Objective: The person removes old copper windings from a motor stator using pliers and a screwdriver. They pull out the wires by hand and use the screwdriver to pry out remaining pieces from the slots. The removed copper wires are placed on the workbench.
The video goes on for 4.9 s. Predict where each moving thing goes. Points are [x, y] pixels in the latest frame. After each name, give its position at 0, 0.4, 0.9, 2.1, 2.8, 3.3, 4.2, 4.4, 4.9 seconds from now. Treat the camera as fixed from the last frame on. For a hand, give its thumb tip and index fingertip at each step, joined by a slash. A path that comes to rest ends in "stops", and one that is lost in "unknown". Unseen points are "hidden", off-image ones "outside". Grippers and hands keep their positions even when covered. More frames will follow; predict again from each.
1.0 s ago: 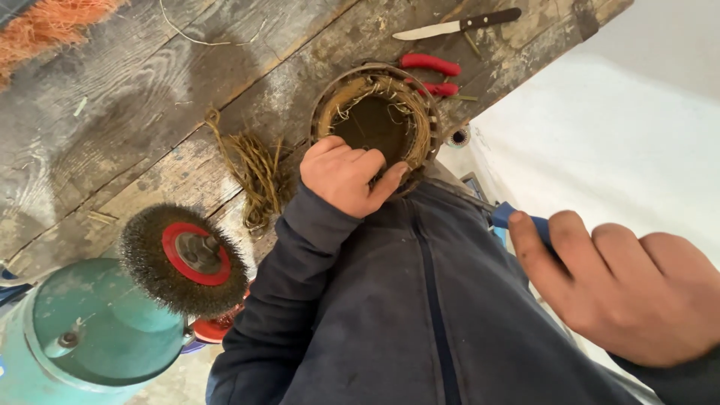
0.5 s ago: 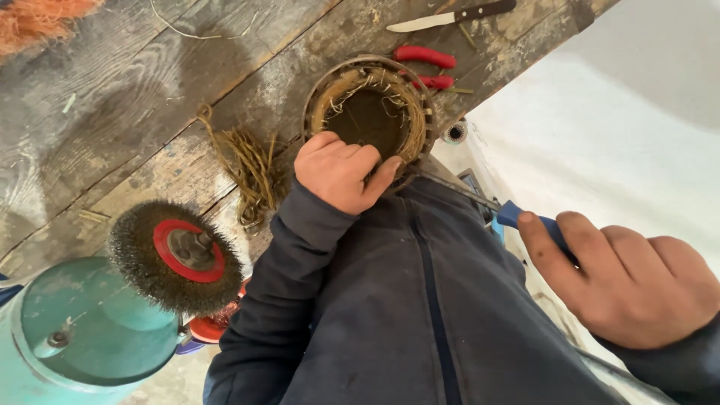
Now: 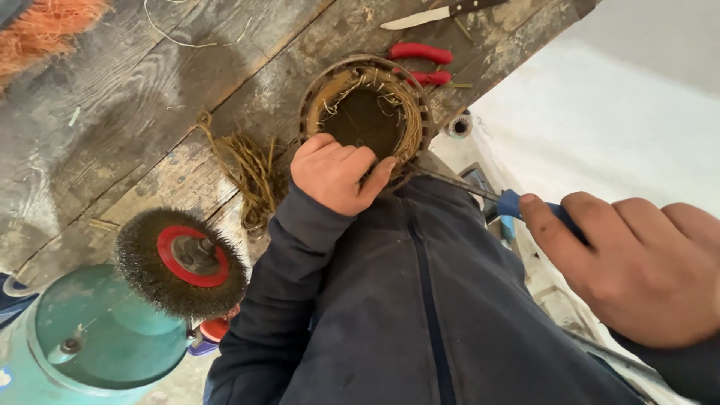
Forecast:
blue-handled screwdriver: [502, 200] [503, 204] [522, 192] [503, 184] [488, 199] [499, 178] [486, 173] [494, 174] [489, 169]
round motor stator with copper windings: [364, 121] [368, 120] [363, 119] [360, 122] [353, 123] [353, 126] [345, 124] [344, 126] [334, 121]
left hand: [393, 160]/[360, 175] [393, 160]/[361, 173] [390, 160]/[371, 158] [387, 170]/[377, 159] [385, 172]/[371, 153] [385, 172]/[369, 160] [380, 172]/[362, 156] [379, 172]/[362, 154] [373, 171]/[356, 152]
right hand: [563, 235]/[537, 199] [535, 234]/[541, 208] [552, 222]/[565, 195] [546, 220]/[533, 173] [515, 221]/[525, 197] [547, 213]/[541, 171] [512, 183]/[521, 165] [519, 186]/[528, 163] [514, 188]/[527, 164]

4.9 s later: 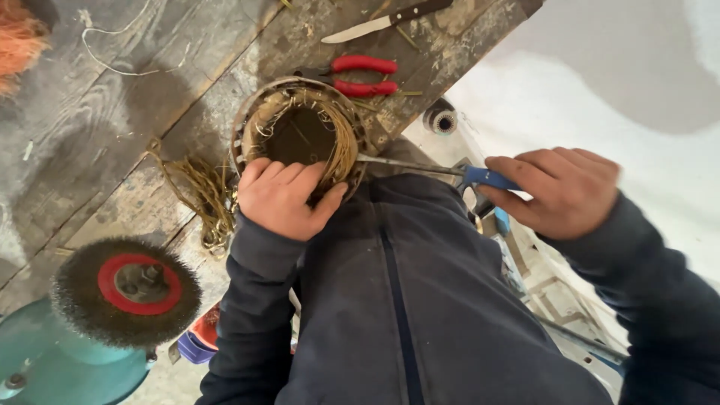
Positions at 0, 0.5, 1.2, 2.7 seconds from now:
blue-handled screwdriver: [458, 172] [446, 164] [495, 137] [458, 139]
round motor stator with copper windings: [299, 139] [315, 157] [319, 158] [307, 173]
left hand: [343, 184]/[324, 167] [323, 180]/[326, 160] [375, 173]/[342, 160] [340, 169]/[331, 162]
right hand: [483, 190]/[493, 166] [465, 171]/[470, 154] [533, 140]/[518, 107] [484, 143]/[476, 124]

